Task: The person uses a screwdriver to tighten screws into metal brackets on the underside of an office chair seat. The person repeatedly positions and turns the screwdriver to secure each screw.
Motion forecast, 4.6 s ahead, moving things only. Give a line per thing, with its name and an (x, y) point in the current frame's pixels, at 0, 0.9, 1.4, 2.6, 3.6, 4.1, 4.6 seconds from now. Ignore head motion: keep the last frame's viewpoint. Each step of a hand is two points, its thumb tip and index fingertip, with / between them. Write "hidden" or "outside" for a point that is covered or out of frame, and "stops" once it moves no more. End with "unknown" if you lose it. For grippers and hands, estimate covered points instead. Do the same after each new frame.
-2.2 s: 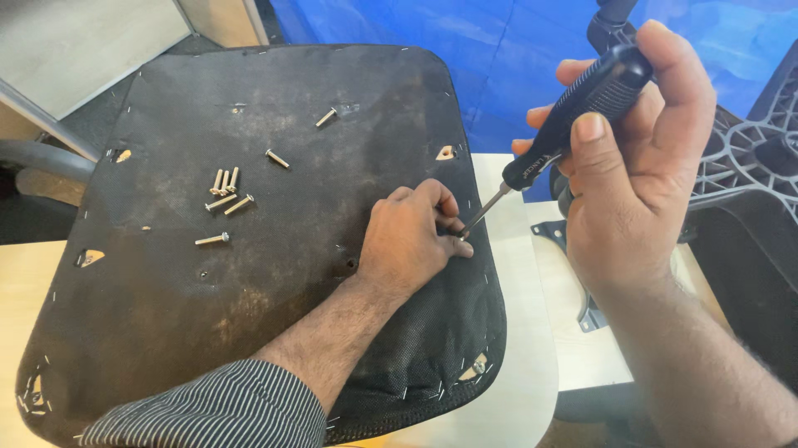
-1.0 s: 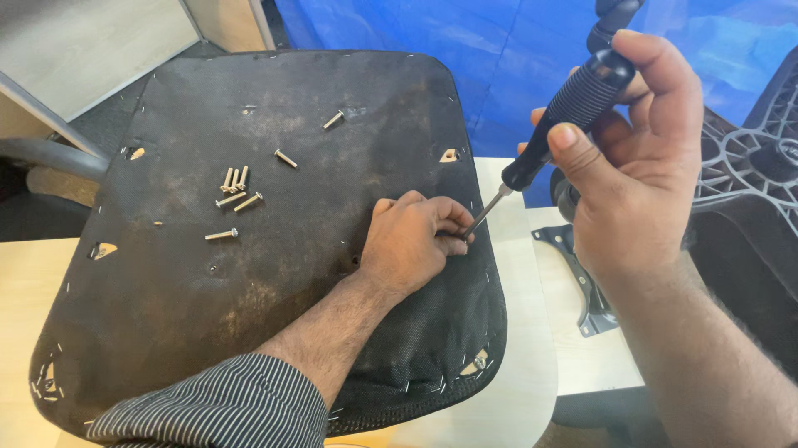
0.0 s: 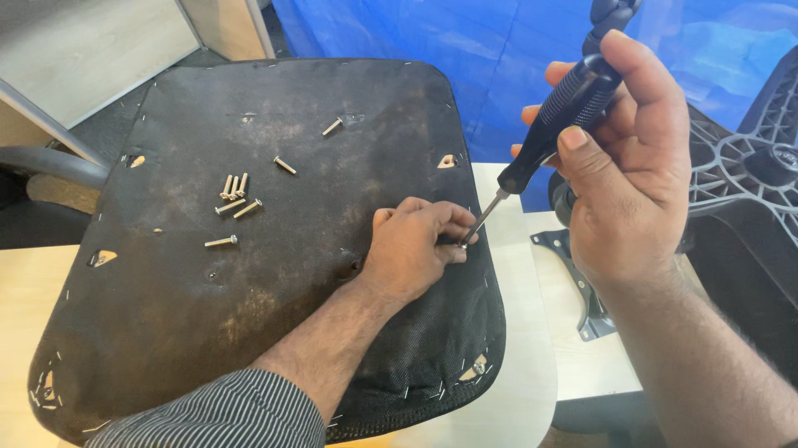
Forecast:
black-handled screwdriver: (544, 137) (539, 135) (541, 138) (523, 137) (534, 133) (543, 135) (587, 168)
left hand: (466, 252)/(473, 225) (472, 254)/(462, 234) (461, 251)/(477, 227) (474, 261)/(452, 236) (459, 242)/(465, 206) (475, 252)/(456, 234) (472, 246)/(447, 240)
right hand: (570, 132)/(616, 50) (558, 138)/(607, 50) (550, 137)/(612, 49) (544, 143)/(600, 54) (503, 144)/(592, 51) (522, 144)/(609, 38) (578, 168)/(687, 94)

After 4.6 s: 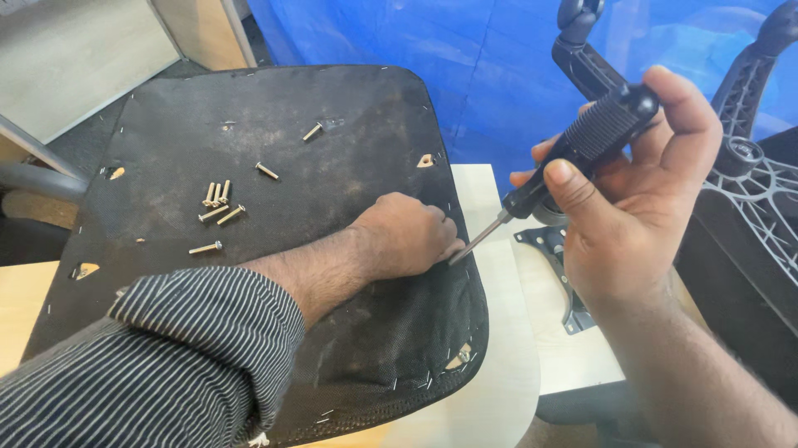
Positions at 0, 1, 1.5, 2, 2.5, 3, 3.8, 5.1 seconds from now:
black-handled screwdriver: (559, 165) (399, 303) stops
left hand: (456, 246)/(432, 241) (455, 258)/(438, 242) (447, 255)/(451, 235) (455, 251)/(433, 238) (449, 245)/(458, 241) (453, 250)/(448, 248) (430, 248)/(434, 214) (428, 257)/(439, 204)
right hand: (550, 166)/(647, 94) (416, 338)/(445, 305) (412, 331)/(437, 299) (414, 329)/(437, 297) (417, 325)/(440, 296) (417, 326)/(440, 296) (441, 243)/(473, 249) (434, 243)/(465, 234)

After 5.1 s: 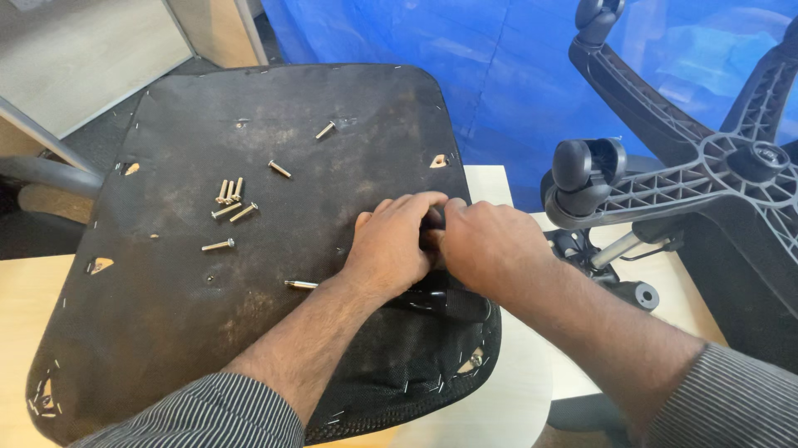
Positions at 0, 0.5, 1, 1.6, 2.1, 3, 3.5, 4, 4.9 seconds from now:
left hand: (433, 256)/(444, 203) (422, 265)/(422, 228) (425, 262)/(417, 250) stops
right hand: (438, 242)/(469, 232) (454, 250)/(458, 246) (451, 255)/(442, 242) (455, 255)/(453, 252) (454, 256)/(445, 248) (445, 249)/(473, 258) (456, 250)/(457, 247) (456, 257)/(448, 255) (455, 245)/(459, 243)

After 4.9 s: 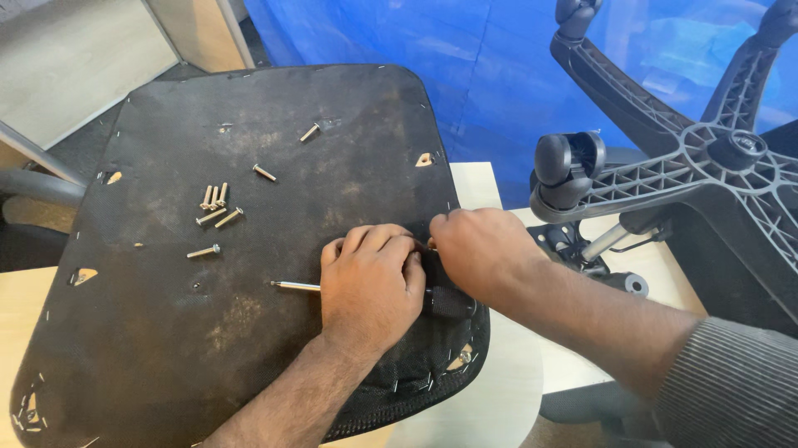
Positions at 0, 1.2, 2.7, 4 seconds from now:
black-handled screwdriver: (434, 301) (434, 301) (536, 210) (529, 134)
left hand: (415, 258)/(413, 254) (403, 270)/(394, 216) (446, 257)/(448, 247) (451, 246)/(437, 240)
right hand: (449, 244)/(453, 242) (430, 249)/(448, 253) (598, 198)/(587, 174) (543, 109)/(602, 55)

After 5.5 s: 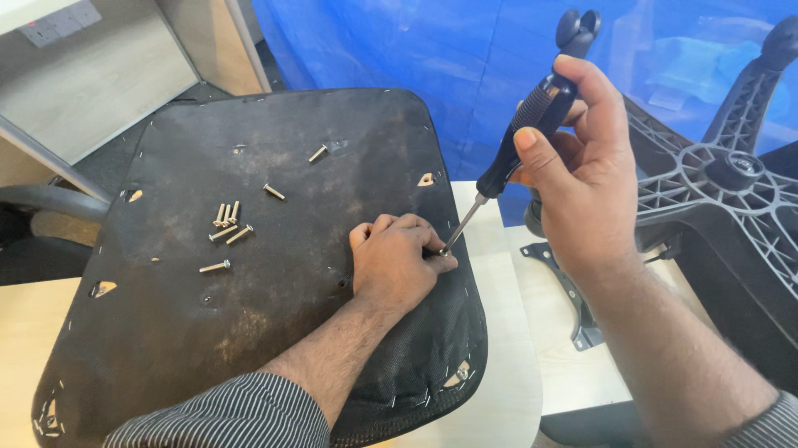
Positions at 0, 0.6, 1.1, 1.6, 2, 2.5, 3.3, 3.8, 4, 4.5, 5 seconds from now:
black-handled screwdriver: (511, 154) (512, 162) (516, 159) (512, 163) (520, 162) (525, 160) (518, 163) (506, 162) (496, 163) (488, 162) (498, 166)
right hand: (523, 138)/(567, 68) (513, 158)/(561, 72) (507, 152)/(566, 82) (500, 166)/(560, 80) (505, 164)/(575, 85) (513, 155)/(583, 85) (524, 143)/(574, 89) (499, 149)/(551, 77) (512, 150)/(539, 75) (474, 160)/(519, 77) (486, 154)/(546, 83)

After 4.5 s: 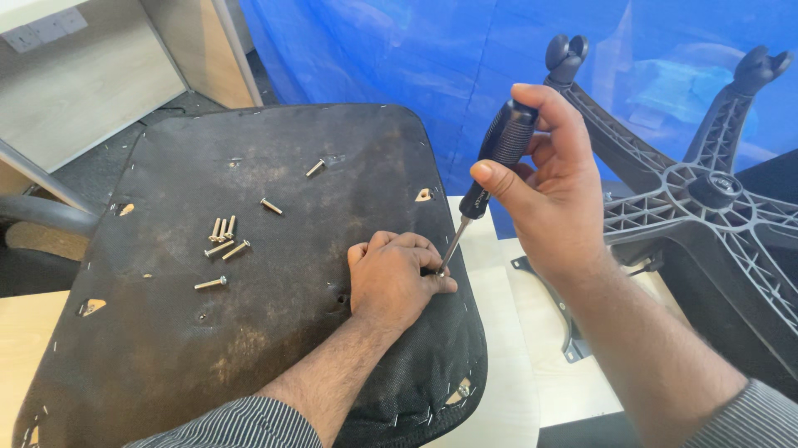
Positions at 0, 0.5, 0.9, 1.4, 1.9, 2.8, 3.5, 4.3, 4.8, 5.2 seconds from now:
right hand: (475, 174)/(518, 95) (487, 169)/(545, 101) (522, 166)/(552, 94) (520, 152)/(533, 83) (492, 166)/(525, 85) (475, 179)/(519, 94) (491, 187)/(553, 117) (488, 180)/(541, 105) (497, 167)/(541, 100) (520, 166)/(575, 85)

